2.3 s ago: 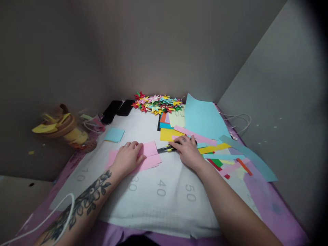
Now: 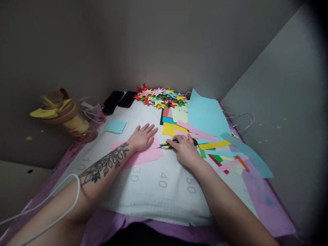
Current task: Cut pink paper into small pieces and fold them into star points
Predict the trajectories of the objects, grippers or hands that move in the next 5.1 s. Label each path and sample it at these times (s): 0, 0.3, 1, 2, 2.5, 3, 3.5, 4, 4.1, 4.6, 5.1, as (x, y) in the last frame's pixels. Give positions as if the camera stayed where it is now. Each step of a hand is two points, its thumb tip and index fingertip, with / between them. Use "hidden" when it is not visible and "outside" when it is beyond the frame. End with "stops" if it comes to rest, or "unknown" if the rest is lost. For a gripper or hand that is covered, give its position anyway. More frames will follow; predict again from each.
pink paper strips: (136, 152) (136, 152) (135, 153) (136, 155) (142, 143) (140, 146) stops
black and yellow utility knife: (177, 144) (177, 146) (179, 146) (179, 147) (176, 138) (174, 139) (175, 141) (173, 143) (173, 144) (170, 145) (172, 148)

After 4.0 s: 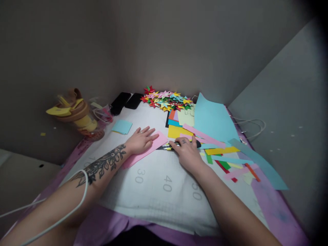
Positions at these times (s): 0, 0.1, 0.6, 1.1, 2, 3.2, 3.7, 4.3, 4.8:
black and yellow utility knife: (178, 146) (178, 147) (176, 148) (177, 150) (192, 143) (171, 150) (169, 152) (167, 154) (164, 157)
right hand: (183, 149)/(170, 142) (183, 150)/(170, 144) (179, 150)/(168, 145) (185, 152)/(171, 147) (198, 147)/(188, 138) (174, 155)/(162, 147) (175, 155)/(162, 148) (171, 158)/(158, 151) (169, 159)/(157, 153)

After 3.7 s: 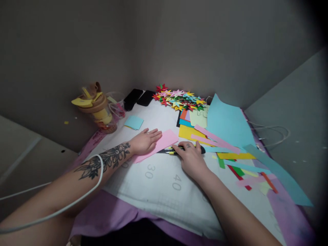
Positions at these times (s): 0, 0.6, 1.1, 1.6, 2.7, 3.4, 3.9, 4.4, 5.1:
black and yellow utility knife: (181, 150) (178, 153) (176, 155) (172, 154) (164, 162) (223, 134) (219, 137) (222, 139) (222, 139)
right hand: (186, 155)/(173, 147) (182, 157)/(169, 149) (180, 158)/(167, 151) (176, 160)/(163, 151) (171, 166)/(157, 158) (226, 139)/(224, 130) (219, 139)/(216, 129) (187, 141)/(181, 133) (188, 141)/(182, 137)

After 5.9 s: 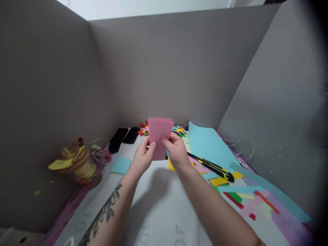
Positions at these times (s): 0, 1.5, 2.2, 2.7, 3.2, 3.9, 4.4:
pink paper strips: (160, 138) (134, 141) (148, 173) (147, 175) (149, 176) (147, 173) (148, 173)
left hand: (155, 143)/(156, 142) (122, 134)/(125, 126) (132, 174)/(132, 159) (130, 180)/(131, 163) (136, 180)/(137, 164) (135, 176)/(138, 169) (132, 174)/(135, 171)
right hand: (161, 138)/(158, 137) (149, 148)/(151, 144) (163, 166)/(161, 160) (164, 173)/(161, 163) (162, 173)/(160, 165) (166, 168)/(161, 164) (167, 167)/(163, 169)

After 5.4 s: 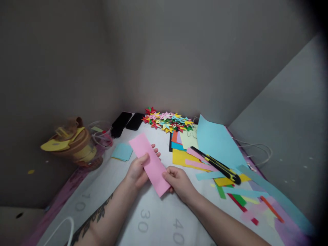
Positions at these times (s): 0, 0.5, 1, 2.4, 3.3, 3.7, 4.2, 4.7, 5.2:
pink paper strips: (151, 164) (153, 174) (161, 163) (151, 167) (154, 164) (157, 165) (159, 166) (161, 171) (164, 162)
stack of small light blue paper squares: (122, 152) (122, 152) (123, 151) (133, 158) stops
left hand: (150, 152)/(152, 146) (137, 145)/(140, 137) (127, 153)/(118, 142) (154, 158)/(159, 152) (155, 158)/(160, 152) (154, 156)/(165, 157) (165, 169)/(169, 163) (167, 173)/(170, 167) (160, 163)/(159, 169)
right hand: (162, 172)/(167, 179) (160, 177)/(166, 180) (167, 170)/(171, 173) (169, 169)/(166, 172) (165, 175)/(169, 183) (165, 173)/(171, 180) (167, 173)/(172, 179) (168, 168)/(170, 167) (171, 162)/(173, 167)

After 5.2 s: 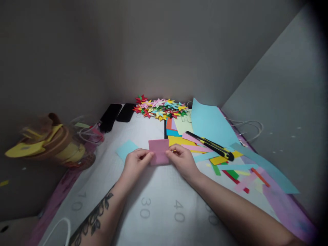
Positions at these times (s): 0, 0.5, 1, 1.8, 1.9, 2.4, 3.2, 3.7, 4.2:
pink paper strips: (159, 152) (161, 153) (164, 149) (164, 148) (165, 148) (159, 153) (155, 169) (147, 161) (156, 160)
left hand: (155, 154)/(154, 159) (154, 153)/(155, 157) (157, 160)/(158, 159) (157, 159)/(157, 160) (157, 159)/(157, 160) (146, 145)/(162, 150) (148, 150)/(152, 146) (146, 148)/(150, 145) (153, 155)/(155, 150)
right hand: (167, 152)/(169, 156) (166, 151)/(170, 156) (170, 148)/(172, 153) (168, 146)/(171, 152) (168, 147)/(170, 154) (168, 157)/(163, 155) (163, 171)/(154, 170) (162, 167)/(156, 168) (161, 161)/(161, 157)

